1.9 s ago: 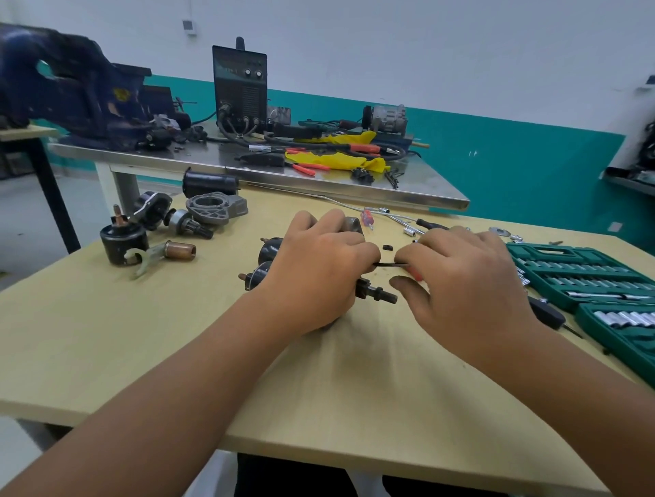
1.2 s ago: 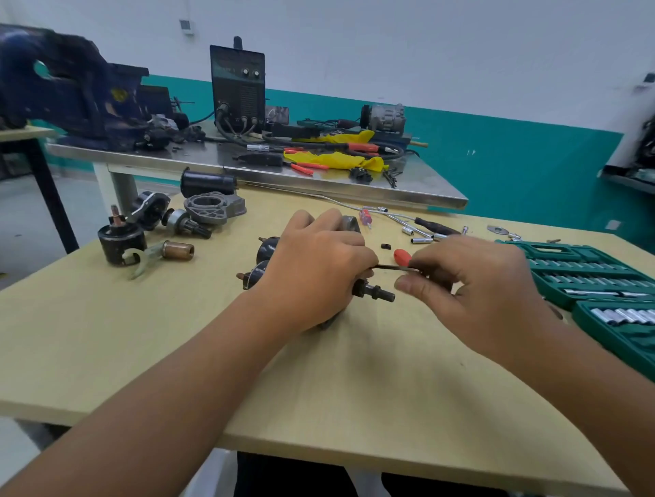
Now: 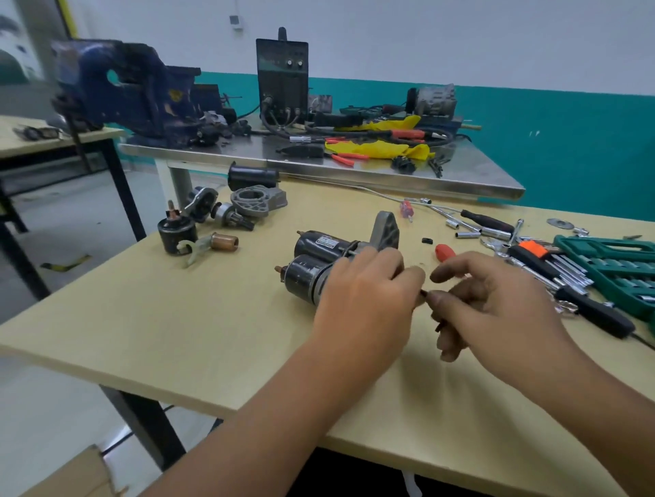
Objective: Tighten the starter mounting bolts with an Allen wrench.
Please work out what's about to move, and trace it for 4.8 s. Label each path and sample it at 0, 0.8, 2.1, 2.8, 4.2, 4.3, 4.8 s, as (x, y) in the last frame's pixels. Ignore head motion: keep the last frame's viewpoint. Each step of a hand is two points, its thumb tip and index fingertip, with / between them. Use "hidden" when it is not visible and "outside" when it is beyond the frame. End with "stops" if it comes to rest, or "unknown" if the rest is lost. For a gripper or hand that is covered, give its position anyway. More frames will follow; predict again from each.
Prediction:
black and gray starter motor: (346, 270) (355, 275) (362, 278) (363, 283) (365, 271) (366, 272) (374, 281)
black Allen wrench: (430, 298) (431, 254) hidden (421, 262) (410, 253) (422, 256) (418, 251)
left hand: (408, 293)/(401, 285) (369, 247)/(361, 239) (370, 257)/(369, 242) (364, 263)/(370, 245) (364, 309)/(376, 234) (363, 307)/(376, 233) (364, 296)/(364, 290)
right hand: (434, 294)/(433, 284) (450, 252)/(448, 254) unknown

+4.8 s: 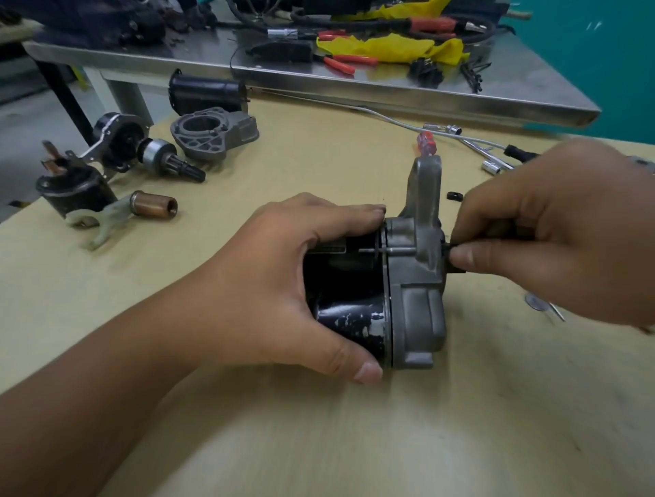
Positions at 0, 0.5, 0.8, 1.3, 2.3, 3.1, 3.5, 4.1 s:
black and gray starter motor: (374, 285) (377, 283) (377, 284) (380, 272) (368, 176) (360, 170) (361, 166) (358, 172)
black Allen wrench: (455, 246) (457, 244) (457, 246) (548, 262) (456, 150) (444, 149) (447, 153) (433, 143)
left hand: (357, 316)/(358, 295) (371, 354)/(393, 212) (378, 337)/(393, 232) (431, 352)/(437, 237) (407, 118)/(381, 124) (358, 179)/(341, 115) (352, 167)/(355, 105) (377, 154)/(401, 124)
right hand: (443, 255)/(458, 271) (483, 243)/(497, 248) (451, 259)/(476, 270) (513, 306)/(520, 276) (417, 223)/(390, 157) (411, 214)/(384, 171) (408, 208)/(386, 166) (408, 193)/(382, 160)

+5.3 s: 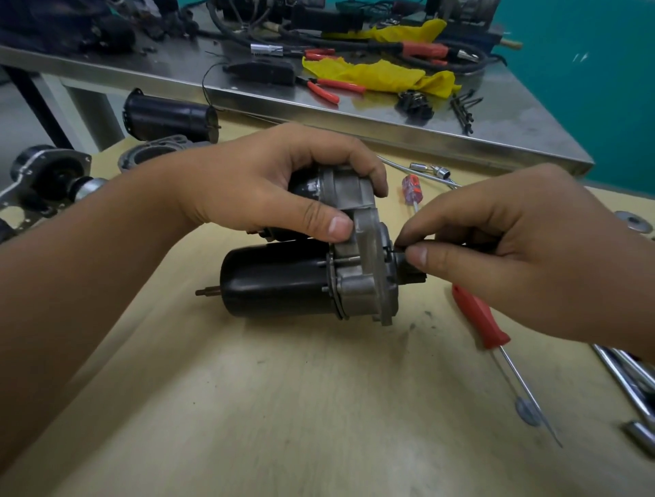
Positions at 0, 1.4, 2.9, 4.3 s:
black Allen wrench: (403, 249) (435, 246) (397, 248) (396, 243)
right hand: (412, 249)/(386, 250) (411, 249)/(381, 253) (401, 247)/(401, 255) (402, 240)/(412, 262)

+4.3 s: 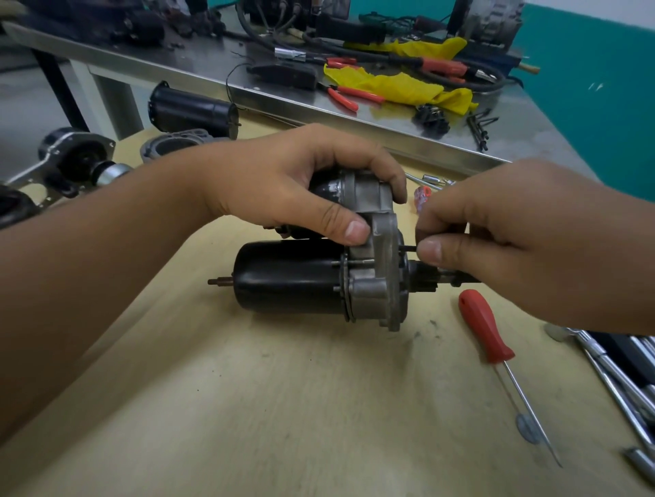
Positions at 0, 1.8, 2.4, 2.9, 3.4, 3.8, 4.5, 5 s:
black and gray starter motor: (332, 249) (348, 244) stops
black Allen wrench: (413, 249) (468, 261) (455, 259) (408, 248) (447, 241) (417, 238) (403, 246) (417, 271)
left hand: (362, 227)/(394, 196) (370, 238)/(356, 242) (357, 252)/(351, 253) (355, 251)/(357, 243) (353, 248)/(353, 223) (358, 277)/(354, 218) (345, 264)/(351, 238) (373, 299)/(348, 235)
right hand: (420, 246)/(428, 269) (444, 251)/(426, 279) (436, 256)/(416, 275) (417, 248)/(381, 255) (421, 234)/(386, 249) (432, 255)/(412, 255) (414, 244)/(377, 260) (420, 277)/(419, 293)

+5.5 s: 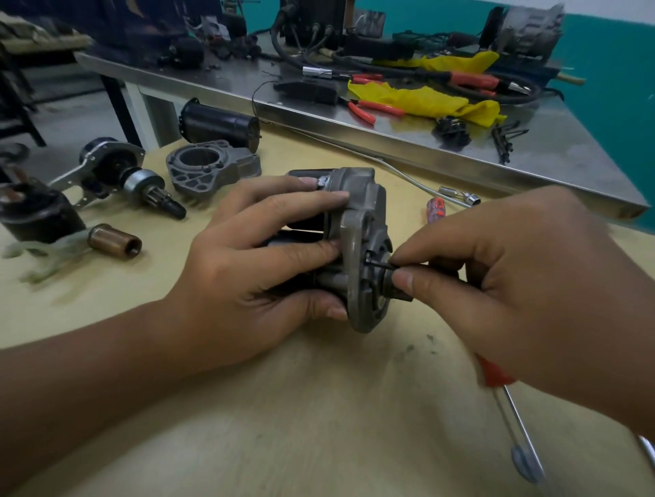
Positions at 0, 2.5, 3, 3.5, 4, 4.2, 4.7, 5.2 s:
black Allen wrench: (430, 271) hidden (401, 249) (418, 270) (414, 268) (417, 269) (417, 267) hidden

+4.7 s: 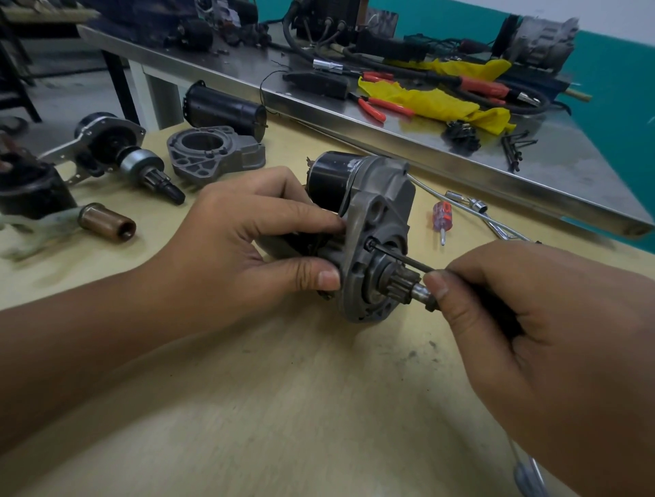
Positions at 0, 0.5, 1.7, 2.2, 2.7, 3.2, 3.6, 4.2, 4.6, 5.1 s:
black and gray starter motor: (345, 235) (346, 234) (337, 228) (339, 224) (339, 223) (337, 227) (344, 223) stops
black Allen wrench: (432, 271) hidden (407, 255) (481, 271) (493, 274) (497, 281) (493, 300) (508, 270) (478, 266) (460, 248)
left hand: (341, 274)/(344, 206) (343, 274)/(348, 206) (350, 281)/(353, 221) (409, 248)/(405, 239) (412, 248)/(410, 234) (409, 240)/(402, 252) (417, 245)/(410, 243) (408, 226)/(401, 244) (401, 223)/(393, 239) (393, 230)/(394, 234)

